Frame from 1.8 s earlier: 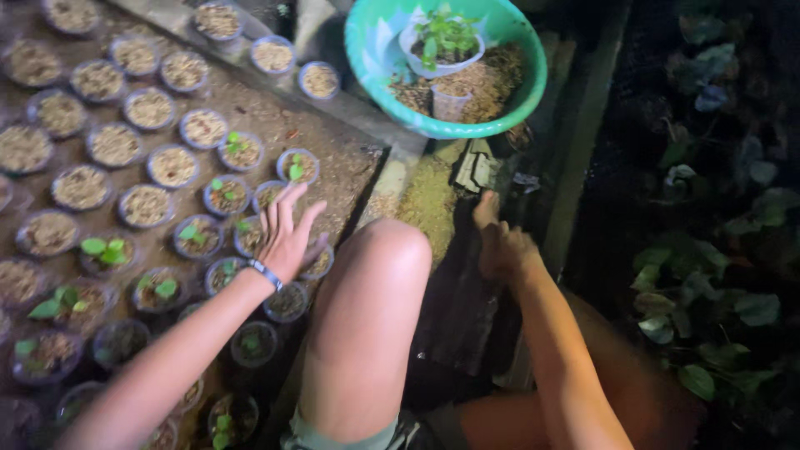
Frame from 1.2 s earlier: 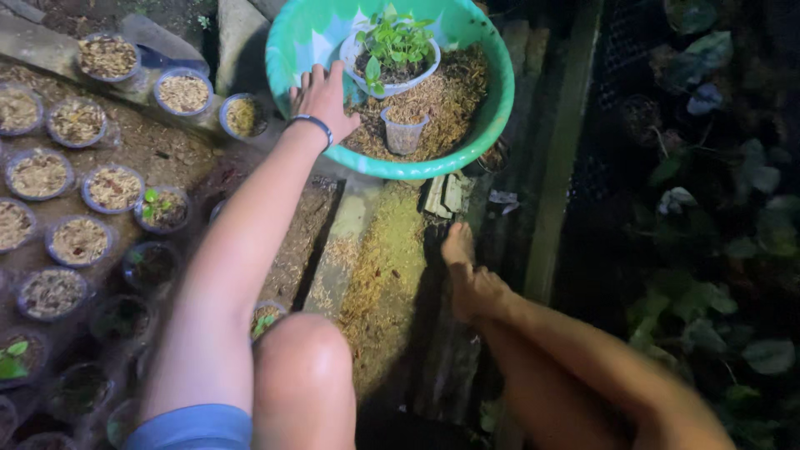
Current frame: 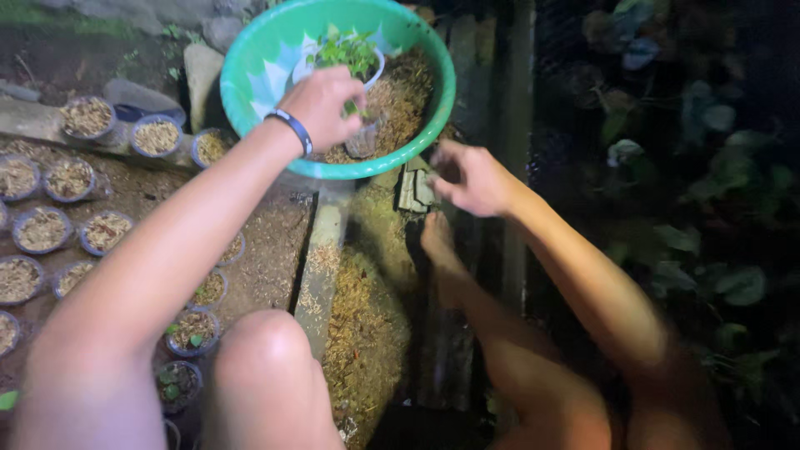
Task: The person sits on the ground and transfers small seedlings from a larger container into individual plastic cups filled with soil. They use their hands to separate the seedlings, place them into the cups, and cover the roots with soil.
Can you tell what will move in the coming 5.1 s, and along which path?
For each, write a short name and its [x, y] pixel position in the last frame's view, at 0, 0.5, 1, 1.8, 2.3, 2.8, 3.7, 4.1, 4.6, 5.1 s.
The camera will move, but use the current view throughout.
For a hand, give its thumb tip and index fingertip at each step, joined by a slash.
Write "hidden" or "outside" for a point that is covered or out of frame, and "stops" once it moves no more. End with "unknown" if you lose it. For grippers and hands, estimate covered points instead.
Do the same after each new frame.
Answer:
small green seedling: [355, 110] [417, 144] [456, 121] [463, 128] [486, 113] [468, 123] [450, 130] [461, 130] [456, 130] [470, 128]
left hand: [355, 116]/[354, 108] [425, 165]/[426, 111] [428, 157]/[427, 145] [446, 158]/[444, 139] [431, 173]/[430, 152] [450, 162]/[445, 150] [451, 171]/[445, 150] [444, 167]/[441, 155] [446, 171]/[442, 151] [430, 205]/[427, 191]
right hand: [427, 195]/[433, 179] [421, 172]/[427, 165] [449, 153]/[444, 146] [456, 146]/[449, 139] [473, 136]/[469, 133] [461, 144]/[458, 141] [449, 151]/[445, 144] [455, 146]/[450, 141] [453, 148]/[449, 144] [460, 144]/[458, 142]

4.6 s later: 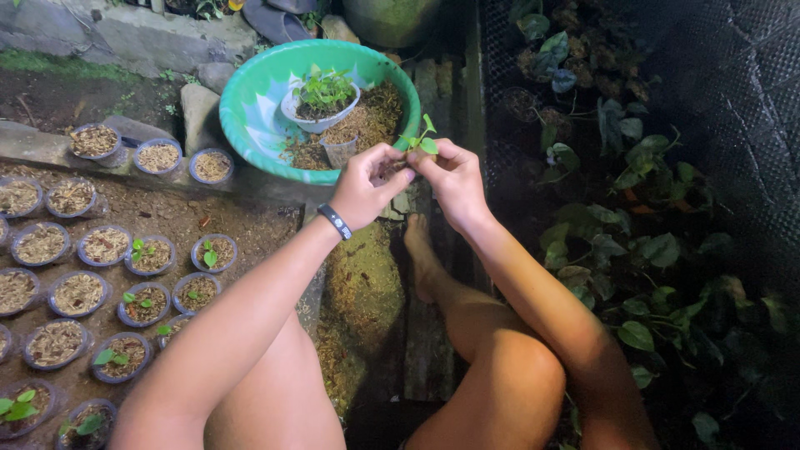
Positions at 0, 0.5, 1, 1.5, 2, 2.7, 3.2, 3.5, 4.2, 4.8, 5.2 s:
small green seedling: [419, 144] [430, 141] [426, 144] [434, 142] [423, 142] [323, 131] [293, 125] [293, 134] [308, 109] [325, 126] [329, 131]
clear plastic cup with soil: [339, 150] [339, 150] [339, 150] [339, 150] [339, 150] [339, 150] [339, 150] [339, 150] [339, 150] [339, 150] [376, 181]
left hand: [413, 178]/[409, 162] [404, 210]/[401, 199] [413, 192]/[399, 173] [396, 188]/[394, 181] [410, 189]/[397, 154] [326, 151]/[325, 146] [293, 141]/[282, 142] [294, 146]/[283, 139] [322, 132]/[313, 115] [325, 145]/[315, 137] [332, 143]/[328, 135]
right hand: [417, 158]/[413, 155] [422, 154]/[420, 153] [419, 156]/[419, 154] [425, 154]/[426, 152] [417, 154]/[418, 154] [373, 186]/[372, 170] [377, 186]/[370, 168] [422, 189]/[415, 184] [416, 210]/[411, 203] [390, 167]/[406, 173] [395, 172]/[388, 159]

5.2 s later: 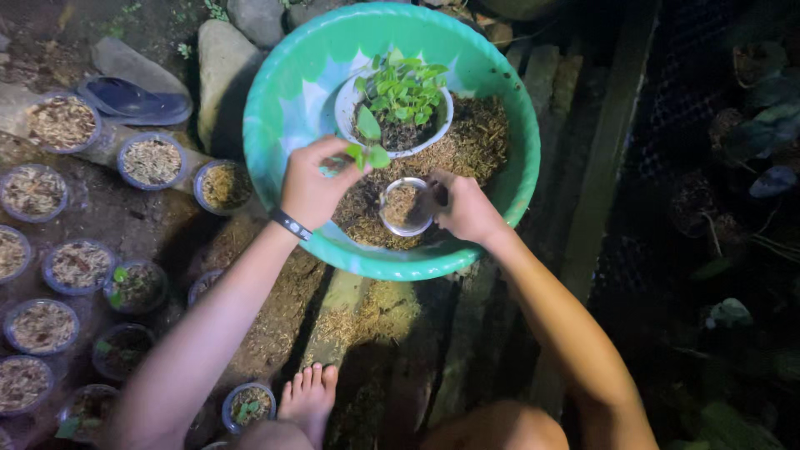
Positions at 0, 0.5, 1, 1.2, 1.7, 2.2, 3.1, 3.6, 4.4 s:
small green seedling: [365, 150] [376, 169] [374, 181] [377, 190] [392, 202] [391, 200] [396, 201] [397, 204] [394, 207]
left hand: [364, 166]/[362, 154] [369, 180]/[367, 164] [373, 197]/[377, 174] [379, 204]/[382, 180] [381, 208]/[394, 189] [375, 204]/[393, 185] [381, 201]/[395, 197] [380, 206]/[392, 199] [380, 211]/[394, 199]
right hand: [432, 207]/[427, 187] [423, 207]/[423, 201] [418, 194]/[417, 176] [421, 189]/[416, 167] [421, 189]/[411, 171] [420, 204]/[416, 183] [412, 203]/[406, 197] [421, 205]/[415, 178] [413, 221]/[406, 172]

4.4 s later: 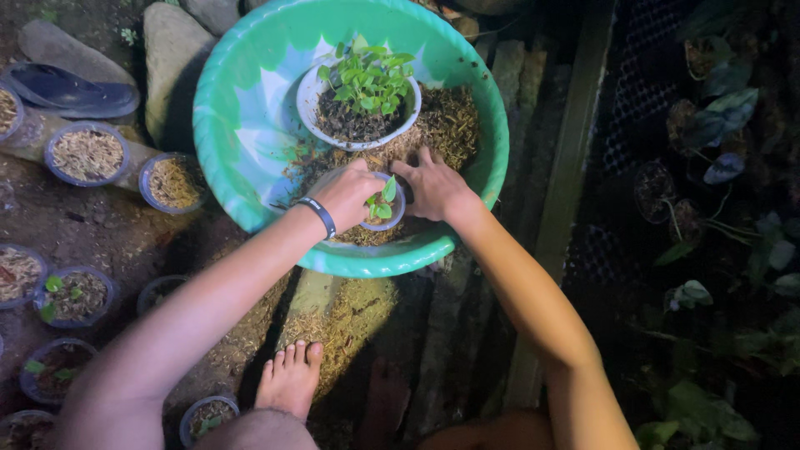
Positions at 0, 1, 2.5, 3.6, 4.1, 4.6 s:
right hand: [400, 218]/[392, 165] [410, 196]/[410, 162] [415, 199]/[407, 187] [414, 198]/[406, 170] [416, 210]/[393, 198] [410, 203]/[385, 190]

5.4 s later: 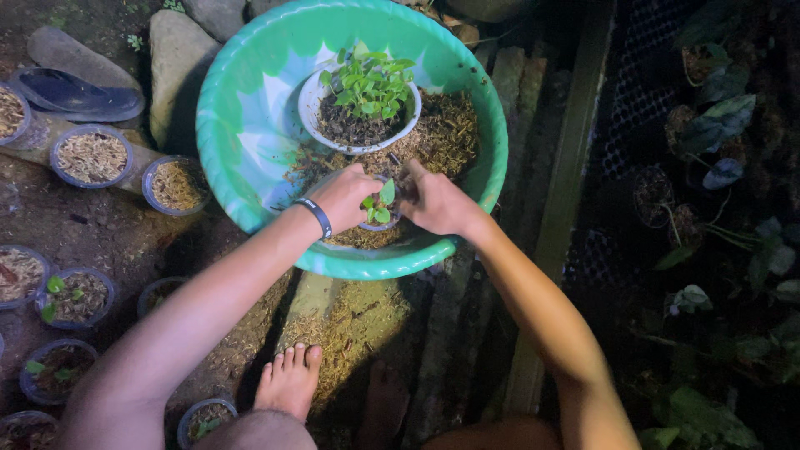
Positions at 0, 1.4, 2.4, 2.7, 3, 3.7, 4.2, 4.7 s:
left hand: [361, 211]/[378, 195] [357, 202]/[353, 186] [343, 202]/[356, 175] [368, 224]/[386, 182] [384, 227]/[395, 185] [383, 220]/[387, 198] [378, 221]/[380, 194] [378, 225]/[382, 194]
right hand: [405, 205]/[403, 181] [406, 208]/[396, 192] [409, 196]/[386, 178] [409, 209]/[395, 193] [408, 209]/[394, 192] [404, 208]/[395, 193] [414, 200]/[405, 185] [413, 230]/[402, 166]

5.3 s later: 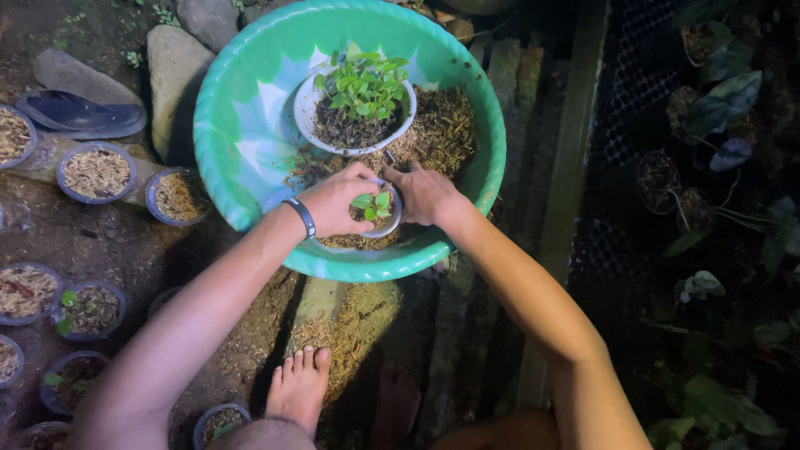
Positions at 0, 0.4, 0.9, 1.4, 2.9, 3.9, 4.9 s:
right hand: [398, 216]/[385, 171] [412, 204]/[397, 176] [410, 221]/[410, 190] [415, 226]/[390, 217] [404, 222]/[396, 213] [411, 239]/[385, 233] [394, 202]/[382, 184]

